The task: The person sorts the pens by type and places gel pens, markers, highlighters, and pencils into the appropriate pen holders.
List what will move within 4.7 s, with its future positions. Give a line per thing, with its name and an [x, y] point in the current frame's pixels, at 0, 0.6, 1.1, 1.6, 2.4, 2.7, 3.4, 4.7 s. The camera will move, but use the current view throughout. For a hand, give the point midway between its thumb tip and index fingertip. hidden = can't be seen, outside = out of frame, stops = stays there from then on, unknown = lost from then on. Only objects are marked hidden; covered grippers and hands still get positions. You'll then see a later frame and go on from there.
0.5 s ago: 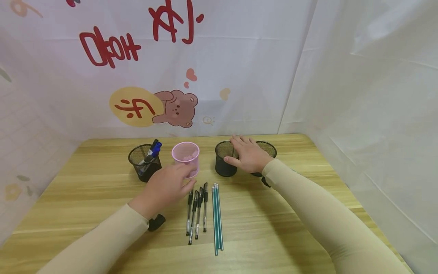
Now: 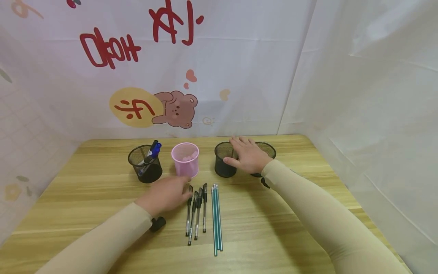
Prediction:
black-capped clear gel pen: [189, 211] [188, 210] [184, 210] [179, 211] [185, 200] [191, 189] [198, 170] [203, 141]
left hand: [191, 191] [192, 191] [190, 194] [189, 195] [193, 181] [197, 170] [195, 153] [192, 135]

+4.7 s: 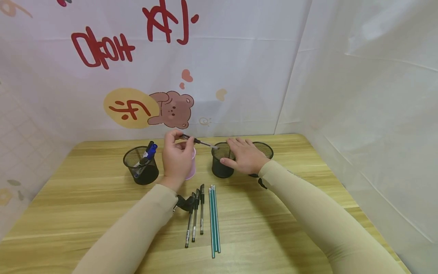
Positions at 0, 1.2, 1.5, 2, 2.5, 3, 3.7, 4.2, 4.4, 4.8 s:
black-capped clear gel pen: [200, 142] [213, 154] [217, 155] stops
left hand: [188, 135] [204, 145] [205, 147] [205, 149] [203, 167] [195, 185] [193, 203] stops

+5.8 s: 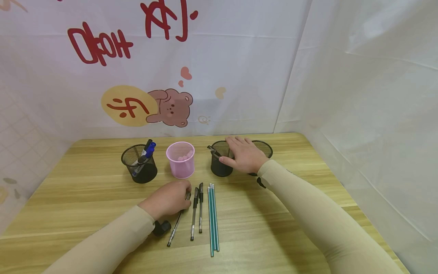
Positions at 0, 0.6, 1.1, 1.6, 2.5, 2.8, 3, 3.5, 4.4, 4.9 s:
black-capped clear gel pen: [179, 218] [181, 216] [182, 209] [187, 201] [191, 187] [193, 183] [193, 178] [196, 168] [194, 150] [193, 143]
left hand: [190, 200] [191, 196] [192, 187] [193, 179] [194, 167] [193, 163] [192, 160] [189, 152] [184, 142] [180, 137]

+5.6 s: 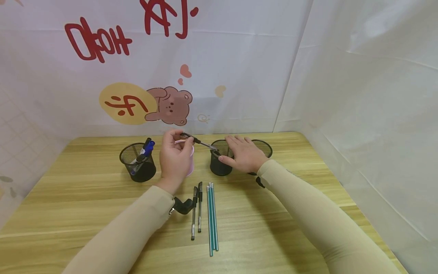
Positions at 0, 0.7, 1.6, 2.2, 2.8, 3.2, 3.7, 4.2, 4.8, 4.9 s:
black-capped clear gel pen: [200, 142] [206, 149] [215, 153] hidden hidden hidden hidden hidden hidden hidden
left hand: [187, 135] [194, 141] [200, 145] [200, 147] [198, 159] [197, 169] [195, 183] [195, 189] [196, 192] [196, 192]

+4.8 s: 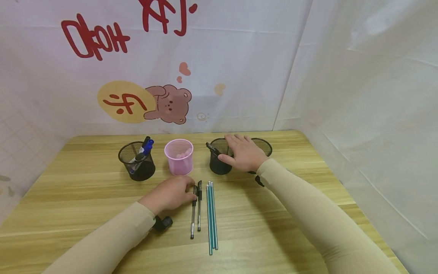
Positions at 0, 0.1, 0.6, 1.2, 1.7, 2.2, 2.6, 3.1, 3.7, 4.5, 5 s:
black-capped clear gel pen: [194, 212] [194, 212] [193, 212] [192, 213] [191, 212] [190, 213] [188, 213] [188, 211] [189, 203] [194, 189] [197, 180]
left hand: [195, 191] [196, 191] [196, 193] [195, 194] [194, 194] [195, 195] [194, 195] [195, 190] [196, 181] [197, 166] [197, 161]

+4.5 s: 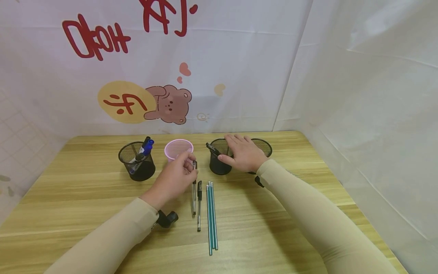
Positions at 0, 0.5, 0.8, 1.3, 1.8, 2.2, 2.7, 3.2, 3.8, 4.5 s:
black-capped clear gel pen: [194, 190] [197, 180] [198, 175] [199, 166] [198, 158] [196, 153] [194, 146] [194, 142] [201, 145] [207, 148]
left hand: [197, 166] [197, 161] [195, 157] [192, 151] [187, 146] [184, 143] [181, 139] [182, 137] [188, 139] [193, 141]

